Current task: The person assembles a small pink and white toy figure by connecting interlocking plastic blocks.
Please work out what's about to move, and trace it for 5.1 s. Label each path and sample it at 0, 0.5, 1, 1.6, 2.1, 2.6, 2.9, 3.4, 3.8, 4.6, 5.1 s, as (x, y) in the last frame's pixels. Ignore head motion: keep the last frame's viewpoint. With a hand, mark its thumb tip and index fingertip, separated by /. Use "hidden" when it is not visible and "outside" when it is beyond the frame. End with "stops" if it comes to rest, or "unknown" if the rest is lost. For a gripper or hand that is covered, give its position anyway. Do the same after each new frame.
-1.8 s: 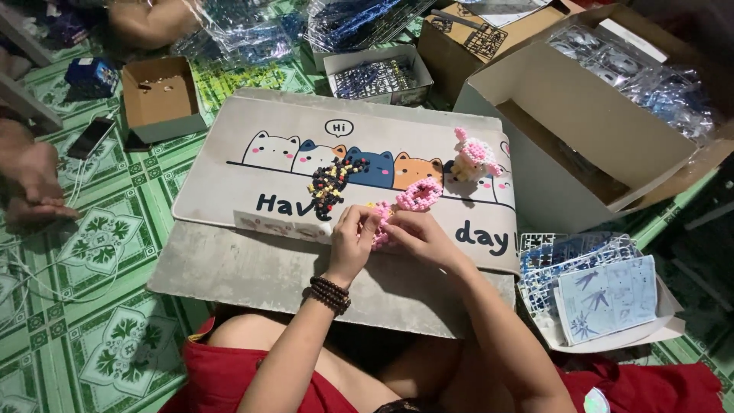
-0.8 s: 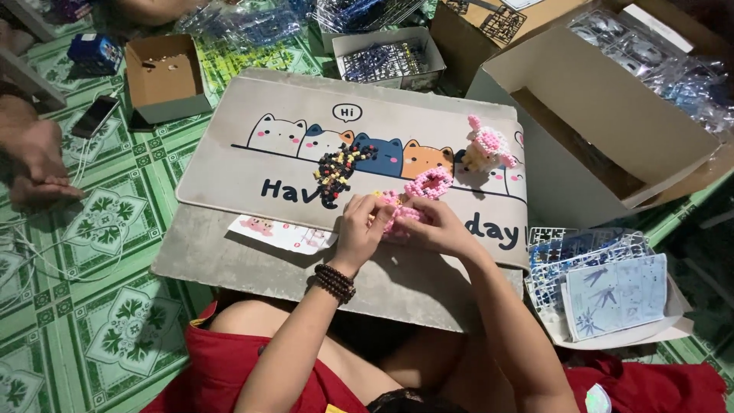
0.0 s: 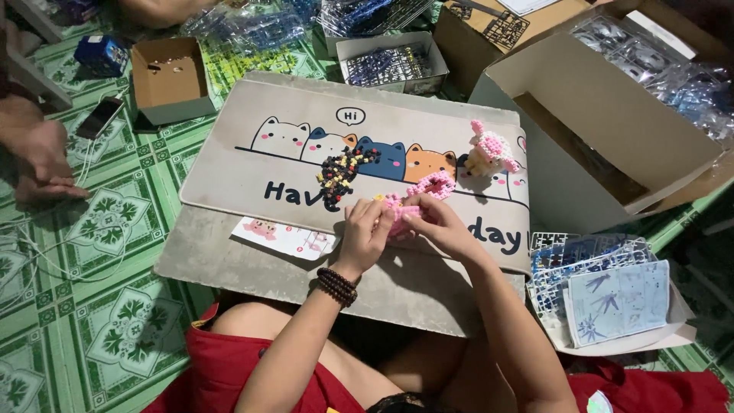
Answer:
left hand: (394, 209)/(388, 223) (382, 201)/(381, 211) (385, 214)/(390, 206) (381, 201)/(382, 213) (399, 216)/(396, 187) (398, 219)/(399, 190) (400, 221)/(405, 194) stops
right hand: (403, 217)/(401, 213) (405, 217)/(399, 216) (412, 200)/(404, 193) (397, 223)/(395, 188) (396, 218)/(397, 190) (391, 230)/(394, 200) (392, 232)/(396, 203) (392, 237)/(392, 204) (392, 237)/(403, 218) (390, 235)/(393, 211) (390, 236)/(403, 208)

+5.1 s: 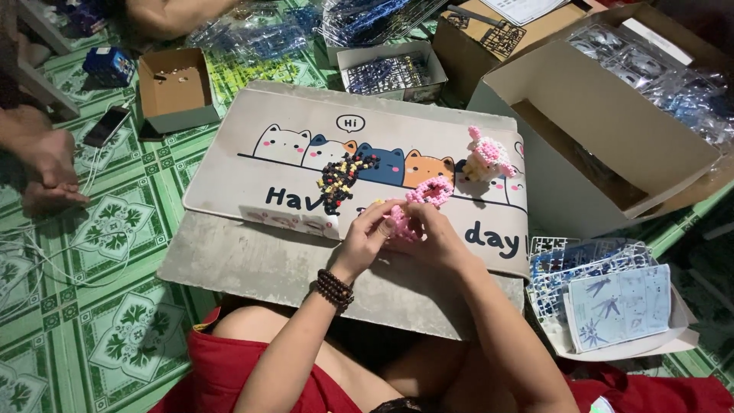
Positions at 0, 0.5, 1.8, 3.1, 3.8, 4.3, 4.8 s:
left hand: (396, 220)/(405, 202) (377, 210)/(382, 190) (394, 213)/(394, 211) (386, 207)/(386, 215) (389, 209)/(382, 225) (392, 212)/(386, 222) (395, 214)/(394, 210)
right hand: (390, 240)/(402, 213) (412, 211)/(412, 210) (408, 213)/(399, 205) (405, 218)/(400, 210) (395, 221)/(393, 227) (398, 223)/(397, 229) (403, 213)/(398, 217)

